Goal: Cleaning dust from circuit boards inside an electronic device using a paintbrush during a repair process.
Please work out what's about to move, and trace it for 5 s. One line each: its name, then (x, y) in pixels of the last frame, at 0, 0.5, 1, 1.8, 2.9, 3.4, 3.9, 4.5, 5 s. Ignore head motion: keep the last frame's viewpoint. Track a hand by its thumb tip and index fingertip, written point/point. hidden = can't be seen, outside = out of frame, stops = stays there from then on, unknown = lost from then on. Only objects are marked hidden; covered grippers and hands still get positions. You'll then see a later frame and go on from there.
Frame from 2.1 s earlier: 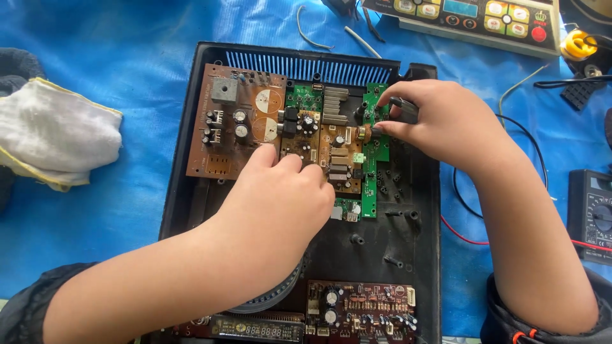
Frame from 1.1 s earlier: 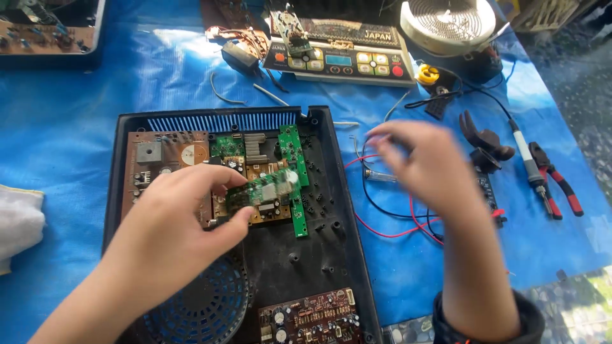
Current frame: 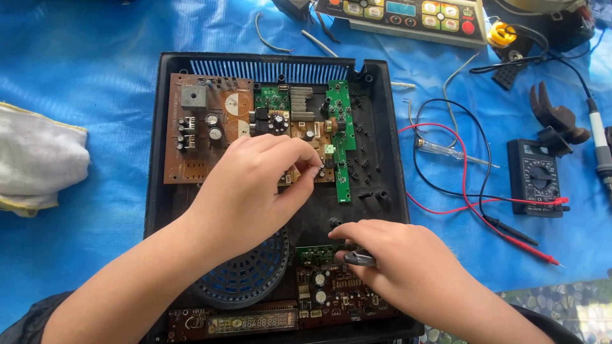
black-handled paintbrush: (365, 259) (424, 259) (546, 265) (479, 240) outside outside outside (473, 236) outside
small brown circuit board with green underside: hidden hidden hidden hidden hidden hidden (415, 207) (419, 193) (408, 278)
black plastic device casing with circuit boards: (279, 196) (279, 196) (279, 196) (279, 196) (279, 196) (284, 199) (279, 201) (256, 191) (279, 198)
left hand: (311, 171)/(309, 177) (311, 168)/(312, 168) (240, 111)/(245, 108) outside outside/(159, 300) outside/(162, 284) outside/(159, 309) (175, 343)/(150, 314) outside
right hand: (344, 264)/(336, 240) (367, 271)/(336, 238) (518, 249)/(513, 223) (455, 238)/(468, 239) outside/(410, 331) (406, 341)/(397, 329) (409, 337)/(396, 333) (411, 212)/(418, 192) (441, 291)/(439, 289)

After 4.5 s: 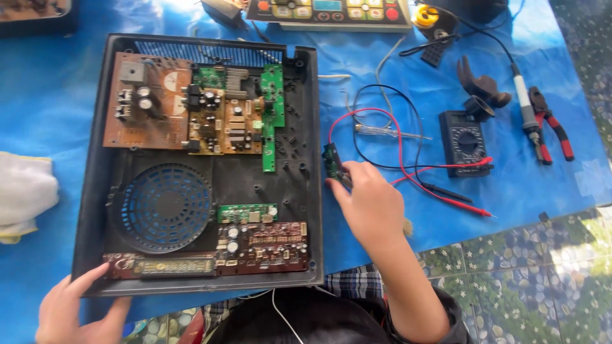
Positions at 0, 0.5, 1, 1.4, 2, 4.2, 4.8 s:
black-handled paintbrush: (382, 205) (334, 285) (313, 257) (339, 311) (313, 318) (294, 319) (268, 310)
small brown circuit board with green underside: (334, 165) (274, 220) (201, 265) (220, 261) (228, 266) (229, 283) (233, 300)
left hand: (126, 292)/(103, 265) (81, 307)/(51, 278) (187, 251)/(236, 247) (216, 234)/(274, 264) (221, 242)/(275, 281) (229, 245)/(252, 279) (236, 250)/(272, 276)
right hand: (331, 184)/(342, 167) (313, 236)/(308, 232) (259, 304)/(254, 283) outside/(365, 335) outside outside outside

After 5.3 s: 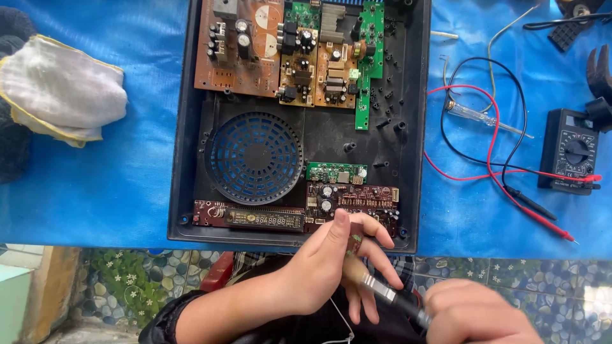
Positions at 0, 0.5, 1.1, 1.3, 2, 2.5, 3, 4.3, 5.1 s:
black-handled paintbrush: (398, 300) (414, 273) (403, 270) (386, 292) (419, 288) (499, 290) (459, 286) (387, 111) (382, 114)
small brown circuit board with green underside: (354, 245) (354, 241) (348, 239) (351, 242) (351, 267) (362, 285) (367, 255) (335, 88) (339, 91)
left hand: (347, 210)/(389, 251) (360, 202)/(379, 245) (353, 195)/(364, 215) (340, 196)/(382, 230) (347, 213)/(387, 288) (349, 252)/(398, 261) (309, 248)/(364, 230) (310, 55)/(309, 60) (310, 71)/(308, 84)
right hand: (469, 341)/outside (469, 309)/(459, 335) (448, 320)/(427, 327) (448, 315)/(428, 342) (424, 308)/(424, 324) (407, 316)/(403, 298) (400, 269)/(392, 250) (360, 111)/(355, 102) (349, 117)/(354, 96)

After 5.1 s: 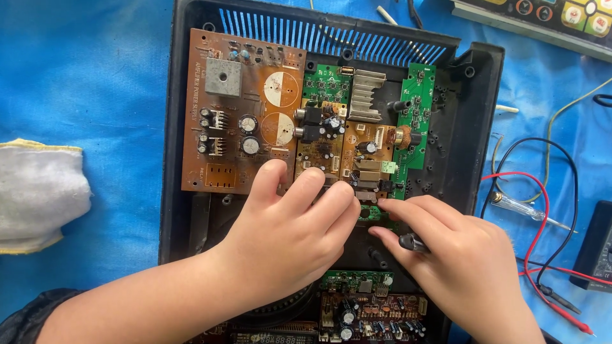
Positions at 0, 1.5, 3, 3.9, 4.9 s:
black-handled paintbrush: (419, 243) (444, 242) (446, 252) stops
small brown circuit board with green underside: (368, 214) (362, 210) (360, 214) (358, 216) (355, 215)
left hand: (336, 205)/(331, 212) (323, 193)/(320, 214) (329, 210)/(323, 218) (325, 205)/(322, 218) (313, 183)/(317, 208)
right hand: (375, 231)/(384, 207) (380, 220)/(381, 203) (374, 232)/(378, 218) (398, 229)/(381, 220) (396, 224)/(383, 223)

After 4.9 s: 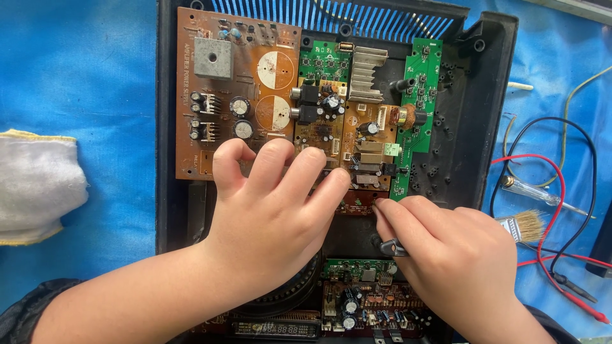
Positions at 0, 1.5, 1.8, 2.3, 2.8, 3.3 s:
black-handled paintbrush: (459, 239) (460, 238) (461, 238) (469, 235) (473, 233) (477, 233)
small brown circuit board with green underside: (358, 204) (361, 204) (362, 204) (369, 204) stops
left hand: (312, 169)/(318, 196) (316, 192)/(317, 205) (317, 185)/(320, 203) (337, 201)/(331, 199) (334, 189)/(330, 202) (335, 191)/(331, 202)
right hand: (401, 212)/(388, 211) (384, 214)/(385, 210) (401, 210)/(382, 208) (395, 218)/(401, 205) (395, 217)/(404, 203) (405, 215)/(409, 202)

